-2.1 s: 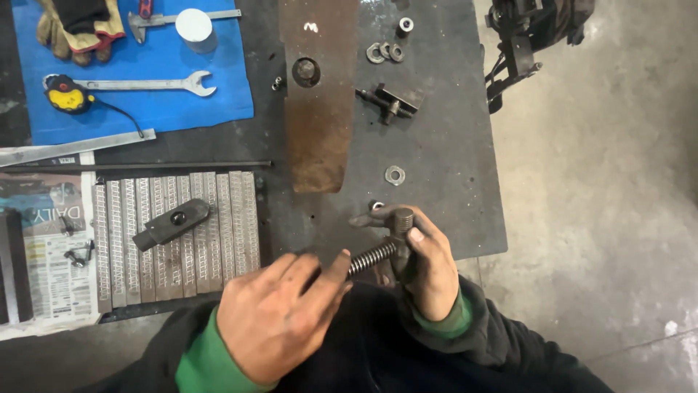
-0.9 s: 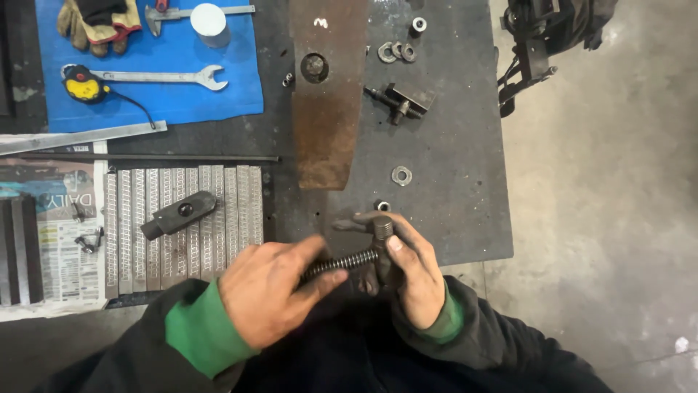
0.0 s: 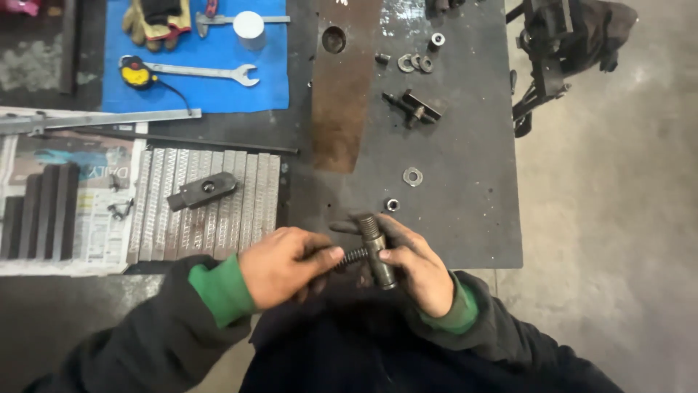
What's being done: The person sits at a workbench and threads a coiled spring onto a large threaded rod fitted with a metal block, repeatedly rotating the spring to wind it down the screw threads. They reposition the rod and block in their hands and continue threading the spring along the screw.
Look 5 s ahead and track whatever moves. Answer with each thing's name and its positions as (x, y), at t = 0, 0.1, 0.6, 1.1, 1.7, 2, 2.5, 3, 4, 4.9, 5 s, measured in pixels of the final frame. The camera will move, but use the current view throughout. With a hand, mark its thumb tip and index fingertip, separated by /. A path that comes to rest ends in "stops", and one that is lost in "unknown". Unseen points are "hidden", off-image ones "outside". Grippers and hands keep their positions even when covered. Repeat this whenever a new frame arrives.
long threaded screw rod: (340, 259) (332, 269) (371, 307) (338, 294) (335, 224) (320, 235) (254, 233) (242, 232) (218, 230) (223, 246) (223, 244)
steel pin with threaded end: (376, 252) (384, 255) (401, 292) (394, 267) (361, 247) (363, 242) (343, 257) (284, 237) (250, 224) (282, 235) (273, 235)
dark metal block with hole: (204, 191) (204, 191) (204, 191) (204, 191) (204, 191) (204, 191) (204, 191) (210, 196) (238, 235) (297, 233) (290, 235)
left hand: (341, 260)/(332, 258) (350, 275)/(336, 246) (372, 330)/(363, 319) (346, 307)/(328, 277) (330, 236)/(334, 218) (319, 242)/(325, 223) (252, 243)/(254, 228) (220, 226)/(197, 187) (230, 237)/(249, 240) (226, 254)/(221, 244) (224, 250)/(220, 240)
right hand: (387, 256)/(356, 217) (393, 255)/(366, 220) (412, 296)/(385, 265) (402, 269)/(385, 240) (360, 246)/(364, 226) (361, 240)/(366, 226) (346, 245)/(343, 241) (285, 244)/(283, 229) (242, 239)/(238, 205) (316, 224)/(298, 234) (312, 224)/(297, 237)

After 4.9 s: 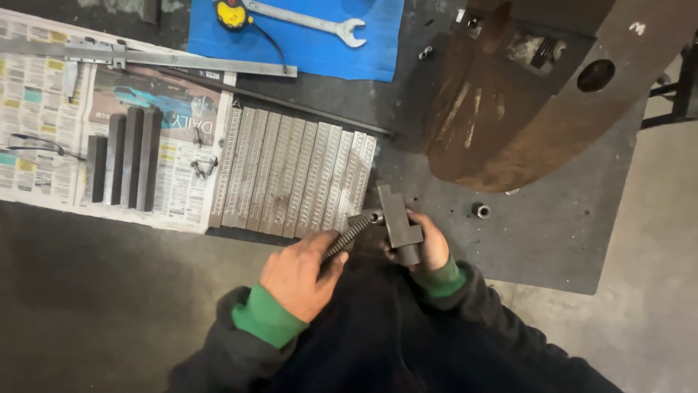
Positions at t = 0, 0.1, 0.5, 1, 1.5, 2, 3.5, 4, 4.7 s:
long threaded screw rod: (338, 243) (341, 243) (361, 221) hidden hidden hidden (380, 223) (380, 162) (418, 288)
steel pin with threaded end: (373, 218) (364, 218) (369, 218) hidden hidden hidden hidden hidden (404, 232)
dark metal block with hole: (399, 225) (394, 227) (394, 229) (394, 229) (398, 235) (399, 230) (403, 230) (403, 220) (427, 289)
left hand: (343, 255)/(333, 239) (345, 252)/(336, 237) (350, 246)/(347, 237) (364, 239)/(362, 230) (372, 225)/(391, 202) (383, 230)/(375, 200) (385, 238)/(385, 206) (405, 154)/(393, 185) (386, 392)/(377, 348)
right hand: (413, 212)/(390, 219) (410, 213)/(389, 223) (409, 216)/(392, 207) (407, 212)/(389, 217) (409, 212)/(390, 226) (409, 211)/(387, 226) (413, 210)/(390, 219) (416, 199)/(390, 205) (415, 308)/(415, 249)

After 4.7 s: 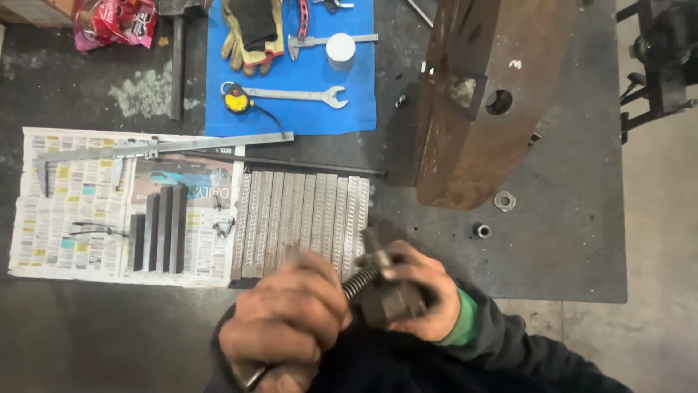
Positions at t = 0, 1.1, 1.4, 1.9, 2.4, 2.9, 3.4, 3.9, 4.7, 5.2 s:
long threaded screw rod: (349, 288) (366, 311) (363, 312) (356, 316) (356, 315) (358, 314) (357, 317) (356, 313) (375, 257) (376, 261)
steel pin with threaded end: (377, 254) (404, 300) (410, 302) (415, 306) (416, 304) (411, 303) (412, 303) (410, 299) (399, 310) (396, 306)
dark metal block with hole: (393, 302) (400, 330) (405, 331) (408, 334) (410, 333) (406, 329) (406, 329) (403, 323) (399, 330) (402, 332)
left hand: (310, 368)/(320, 343) (365, 318)/(356, 337) (366, 324)/(352, 312) (359, 331)/(352, 304) (357, 330)/(347, 305) (359, 332)/(346, 306) (362, 331)/(342, 321) (359, 325)/(344, 314) (398, 294)/(364, 257) (387, 293)/(390, 264)
right hand: (394, 326)/(388, 269) (413, 338)/(395, 264) (415, 342)/(409, 276) (420, 343)/(409, 279) (422, 344)/(414, 275) (418, 345)/(409, 274) (420, 334)/(404, 273) (423, 330)/(401, 264) (409, 335)/(393, 272) (424, 349)/(407, 268)

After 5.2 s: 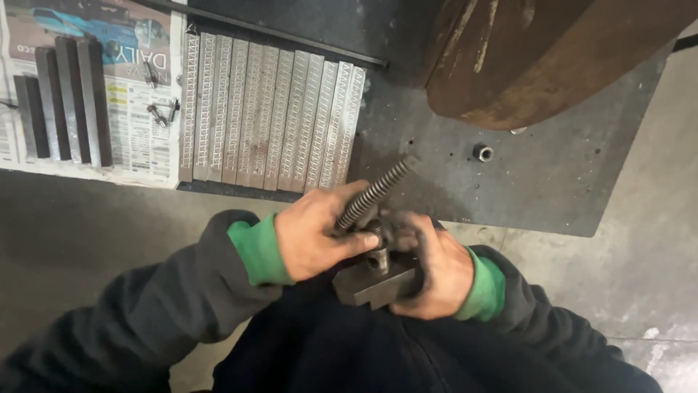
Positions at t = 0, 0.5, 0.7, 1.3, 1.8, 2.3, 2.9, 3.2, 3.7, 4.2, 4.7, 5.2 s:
long threaded screw rod: (362, 203) (339, 184) (300, 259) (326, 264) (329, 265) (328, 264) (319, 268) (326, 267) (316, 272) (313, 266) (314, 257) (317, 236)
steel pin with threaded end: (377, 257) (393, 257) (397, 257) (393, 252) (387, 256) (381, 255) (378, 255) (378, 255) (376, 257) (377, 256) (384, 248) (393, 237)
dark metal block with hole: (377, 284) (389, 286) (395, 284) (390, 282) (385, 285) (379, 283) (377, 280) (377, 280) (376, 285) (375, 282) (380, 277) (386, 268)
left hand: (374, 243)/(377, 207) (326, 231)/(339, 211) (298, 280)/(305, 251) (327, 283)/(324, 255) (328, 284)/(323, 259) (332, 284)/(327, 259) (322, 279)/(325, 257) (320, 275)/(328, 262) (329, 283)/(323, 257) (324, 282)/(309, 258) (298, 260)/(303, 229) (299, 241)/(284, 249)
right hand: (398, 302)/(393, 214) (405, 306)/(392, 218) (407, 301)/(399, 216) (401, 301)/(396, 212) (397, 302)/(386, 214) (394, 303)/(379, 213) (392, 301)/(377, 212) (391, 301)/(376, 213) (389, 303)/(374, 214) (388, 301)/(377, 212) (387, 299)/(387, 206) (390, 290)/(401, 195)

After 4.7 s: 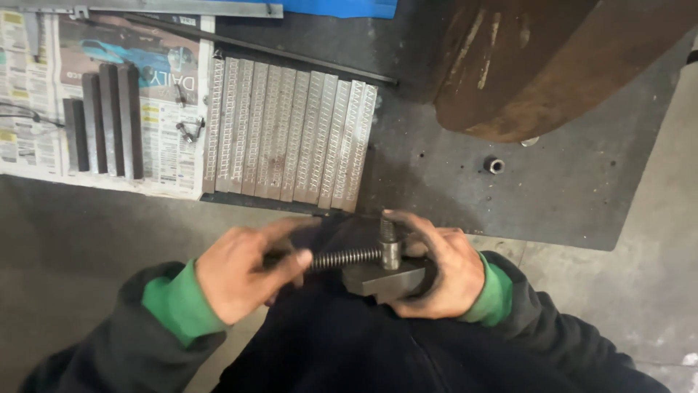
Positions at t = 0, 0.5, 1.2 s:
long threaded screw rod: (324, 260) (326, 240) (329, 224)
steel pin with threaded end: (390, 251) (400, 239) (399, 228)
dark metal block with hole: (387, 279) (394, 270) (394, 260)
left hand: (308, 263)/(314, 233) (308, 244)/(295, 252) (320, 226)/(301, 219)
right hand: (396, 300)/(392, 210) (399, 292)/(407, 198) (392, 284)/(399, 193)

